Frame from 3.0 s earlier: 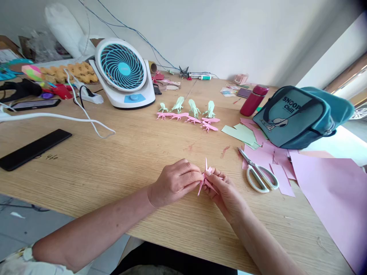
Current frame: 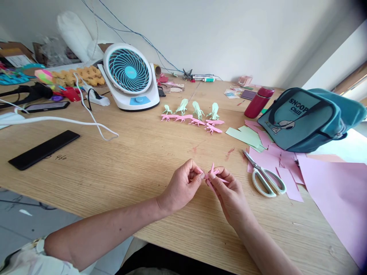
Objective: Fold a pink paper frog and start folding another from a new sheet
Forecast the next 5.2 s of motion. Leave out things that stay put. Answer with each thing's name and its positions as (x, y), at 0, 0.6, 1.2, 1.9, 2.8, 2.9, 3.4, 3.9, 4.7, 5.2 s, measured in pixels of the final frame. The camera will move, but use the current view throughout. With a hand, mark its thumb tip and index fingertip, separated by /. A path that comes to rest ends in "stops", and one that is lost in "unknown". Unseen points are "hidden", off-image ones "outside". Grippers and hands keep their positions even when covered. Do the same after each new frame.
left hand: (206, 175)/(200, 177) (207, 178)/(208, 180) (208, 176)/(204, 179) (209, 175)/(206, 175) (211, 176)/(207, 167) (209, 175)/(208, 166) (209, 179)/(207, 171) (212, 182)/(210, 173) (211, 188)/(209, 175) (212, 187)/(209, 176)
right hand: (211, 174)/(212, 177) (215, 173)/(215, 176) (213, 174)/(214, 176) (209, 174)/(212, 177) (212, 174)/(213, 177) (212, 174)/(214, 176) (208, 177)/(210, 180) (209, 179)/(212, 182) (207, 180)/(209, 184) (206, 180)/(208, 183)

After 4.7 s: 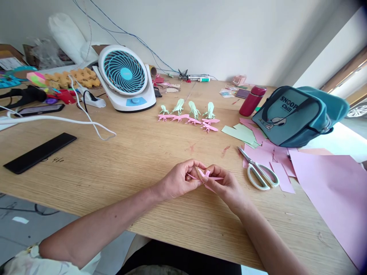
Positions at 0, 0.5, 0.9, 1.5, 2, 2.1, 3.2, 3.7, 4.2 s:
pink origami frog: (205, 176) (205, 176) (202, 170) (201, 172) stops
left hand: (208, 183)/(206, 172) (209, 183)/(206, 172) (206, 174)/(203, 172) (209, 179)/(201, 178) (208, 173)/(203, 176) (207, 171)/(201, 175) (208, 168)/(200, 182) (206, 171)/(204, 178) (206, 173)/(205, 176)
right hand: (203, 176)/(206, 180) (202, 176)/(205, 179) (204, 176)/(205, 169) (200, 179)/(203, 182) (198, 177)/(204, 182) (197, 177)/(203, 182) (206, 171)/(204, 171) (206, 172)/(208, 173) (207, 173)/(206, 176)

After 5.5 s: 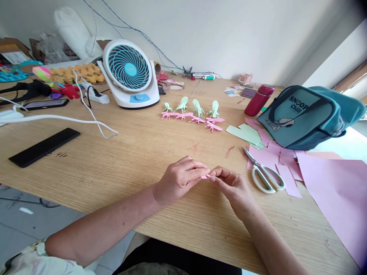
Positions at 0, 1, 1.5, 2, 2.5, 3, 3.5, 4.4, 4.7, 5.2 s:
pink origami frog: (205, 176) (205, 183) (207, 186) (206, 186) (208, 187) (206, 184) stops
left hand: (203, 177)/(212, 174) (210, 184)/(211, 185) (212, 188)/(213, 190) (212, 189)/(210, 190) (212, 189)/(210, 190) (211, 187)/(209, 188) (211, 186)/(208, 185) (212, 186)/(209, 187) (211, 184)/(210, 186) (211, 183)/(208, 187)
right hand: (208, 179)/(210, 180) (210, 180)/(211, 186) (212, 183)/(212, 192) (210, 187)/(211, 193) (209, 188)/(211, 193) (210, 184)/(211, 192) stops

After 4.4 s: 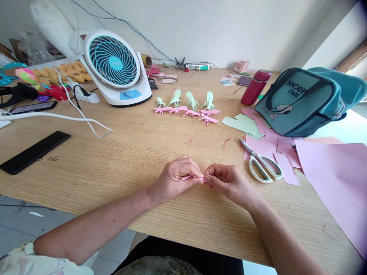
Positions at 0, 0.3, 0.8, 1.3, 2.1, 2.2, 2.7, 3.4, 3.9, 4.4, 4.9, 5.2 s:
pink origami frog: (201, 178) (201, 177) (200, 178) (199, 178) (199, 177) (198, 177) (197, 177) (196, 176) stops
left hand: (205, 181)/(203, 181) (204, 179)/(203, 180) (204, 178)/(202, 182) (205, 179)/(204, 181) (204, 179)/(204, 180) (203, 178)/(203, 180) (202, 175)/(201, 179) (200, 173)/(198, 178) (197, 170)/(196, 178) (201, 174)/(197, 179) (202, 176)/(198, 179) (200, 173)/(196, 178)
right hand: (203, 177)/(204, 184) (203, 177)/(205, 185) (202, 178)/(205, 185) (203, 178)/(206, 184) (203, 176)/(206, 183) (203, 176)/(206, 182) (202, 178)/(207, 182) (206, 173)/(207, 173) (204, 175)/(202, 178) (206, 176)/(204, 180) (207, 177)/(201, 178) (207, 175)/(202, 177)

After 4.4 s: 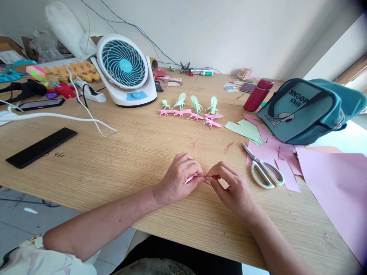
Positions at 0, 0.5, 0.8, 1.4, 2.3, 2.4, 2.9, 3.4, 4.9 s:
pink origami frog: (200, 177) (198, 176) (198, 176) (198, 177) (196, 171) (197, 171) (201, 173) (206, 171) (209, 179)
left hand: (205, 176)/(201, 181) (207, 178)/(203, 181) (204, 175)/(200, 180) (205, 174)/(202, 179) (206, 174)/(206, 173) (207, 175)/(205, 168) (207, 179)/(205, 164) (204, 172)/(204, 167) (212, 183)/(207, 178)
right hand: (211, 178)/(209, 182) (211, 179)/(205, 180) (211, 178)/(206, 179) (210, 179)/(207, 181) (214, 168)/(209, 169) (213, 170)/(208, 170) (206, 173)/(204, 177) (204, 173)/(206, 174) (206, 175)/(211, 164)

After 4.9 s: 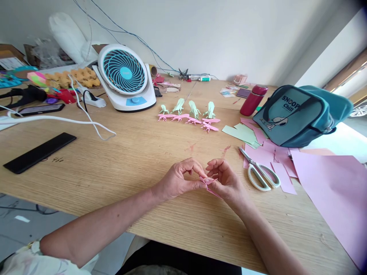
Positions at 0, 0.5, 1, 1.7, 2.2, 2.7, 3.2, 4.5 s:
pink origami frog: (206, 182) (203, 174) (201, 175) (203, 179) (202, 177) (201, 175) (201, 174) (203, 181)
left hand: (210, 186)/(205, 181) (206, 177)/(203, 175) (206, 175)/(201, 180) (206, 177)/(199, 185) (208, 181)/(201, 182) (205, 178)/(203, 179) (207, 177)/(203, 177) (206, 181)/(205, 183)
right hand: (204, 178)/(208, 167) (206, 178)/(205, 174) (208, 174)/(207, 167) (206, 176)/(205, 176) (206, 179)/(203, 180) (207, 175)/(206, 178) (206, 175)/(206, 179) (205, 180)/(207, 185)

